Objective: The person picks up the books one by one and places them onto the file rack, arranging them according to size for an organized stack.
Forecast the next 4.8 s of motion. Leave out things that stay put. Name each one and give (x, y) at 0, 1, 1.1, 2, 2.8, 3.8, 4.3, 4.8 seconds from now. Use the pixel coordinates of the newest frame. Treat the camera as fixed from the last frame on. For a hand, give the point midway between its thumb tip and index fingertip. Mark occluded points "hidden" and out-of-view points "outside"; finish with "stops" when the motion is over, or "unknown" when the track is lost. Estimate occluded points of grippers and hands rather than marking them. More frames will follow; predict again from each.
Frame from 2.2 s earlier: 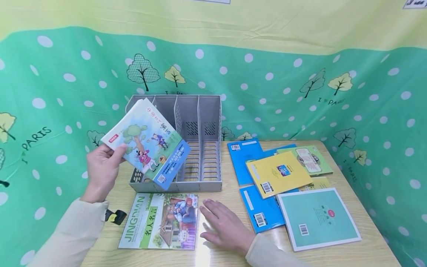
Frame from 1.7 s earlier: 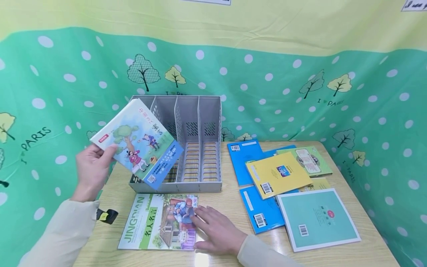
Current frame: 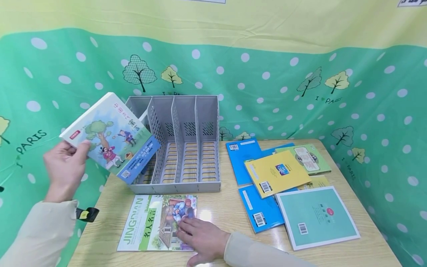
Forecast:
light blue book with cartoon tree cover: (111, 139) (104, 140) (105, 140) (119, 136) (123, 136) (132, 135) (137, 136) (137, 137)
green and white JINGDIAN book: (159, 222) (159, 222) (159, 222) (159, 223) (162, 224) (166, 228) (170, 227) (174, 226)
left hand: (81, 137) (76, 139) (78, 140) (97, 136) (103, 138) (116, 137) (124, 138) (124, 139)
right hand: (177, 253) (176, 253) (176, 253) (175, 249) (177, 239) (181, 240) (184, 240) (190, 235)

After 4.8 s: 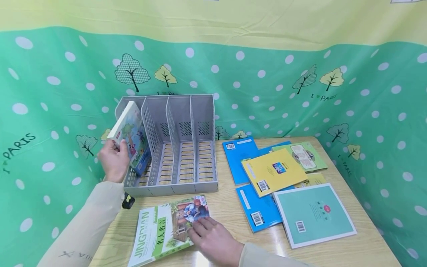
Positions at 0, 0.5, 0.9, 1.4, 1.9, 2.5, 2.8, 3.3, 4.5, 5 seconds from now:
green and white JINGDIAN book: (171, 228) (179, 226) (183, 225) (190, 222) (197, 220) (199, 218) (200, 218) (205, 213) (212, 203) (217, 196)
left hand: (118, 141) (120, 141) (121, 143) (121, 143) (121, 142) (122, 143) (121, 144) (123, 144) (122, 156) (136, 162)
right hand: (188, 237) (200, 228) (205, 228) (214, 225) (219, 222) (224, 220) (224, 220) (229, 217) (239, 207) (246, 201)

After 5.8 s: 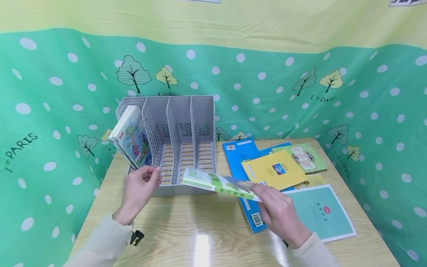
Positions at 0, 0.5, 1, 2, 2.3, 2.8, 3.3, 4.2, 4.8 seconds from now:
green and white JINGDIAN book: (223, 185) (227, 176) (227, 173) (223, 174) (219, 174) (213, 172) (210, 170) (193, 171) (168, 169)
left hand: (156, 172) (171, 186) (192, 186) (198, 170) (195, 169) (191, 167) (187, 166) (170, 164) (145, 165)
right hand: (252, 193) (257, 188) (257, 185) (249, 189) (243, 190) (234, 194) (228, 199) (239, 194) (252, 186)

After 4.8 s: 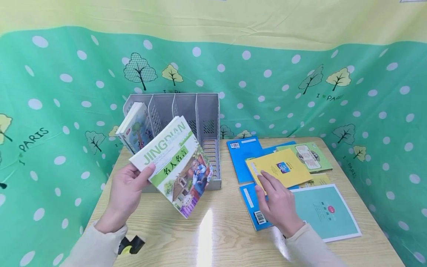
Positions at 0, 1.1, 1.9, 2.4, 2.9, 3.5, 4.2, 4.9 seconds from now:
green and white JINGDIAN book: (173, 165) (132, 157) (121, 153) (116, 149) (113, 147) (119, 146) (129, 141) (135, 138)
left hand: (151, 161) (108, 157) (96, 153) (92, 150) (89, 147) (96, 144) (108, 138) (116, 135)
right hand: (255, 183) (273, 181) (299, 191) (310, 202) (312, 217) (312, 231) stops

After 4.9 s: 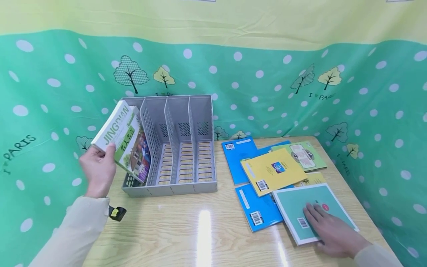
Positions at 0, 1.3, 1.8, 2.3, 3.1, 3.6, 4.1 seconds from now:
green and white JINGDIAN book: (126, 142) (131, 141) (131, 142) (133, 142) stops
teal book with pink illustrated front: (314, 214) (315, 206) (312, 199) (306, 187) (298, 182) (291, 181) (280, 182)
left hand: (106, 139) (115, 140) (119, 139) (122, 139) (125, 139) (126, 140) (125, 143)
right hand: (309, 228) (312, 221) (317, 209) (318, 198) (310, 190) (305, 187) (291, 183)

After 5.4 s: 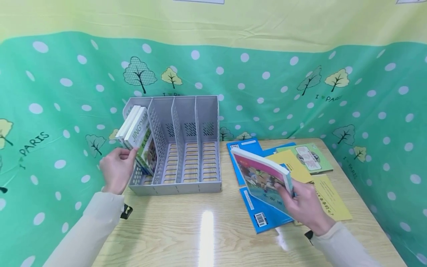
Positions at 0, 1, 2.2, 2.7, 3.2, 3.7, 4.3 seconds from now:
teal book with pink illustrated front: (264, 182) (239, 186) (230, 198) (230, 198) (230, 191) (226, 172) (220, 167)
left hand: (129, 151) (215, 175) (226, 193) (226, 195) (214, 185) (191, 175) (180, 177)
right hand: (274, 183) (253, 191) (243, 201) (241, 200) (240, 184) (264, 176) (252, 181)

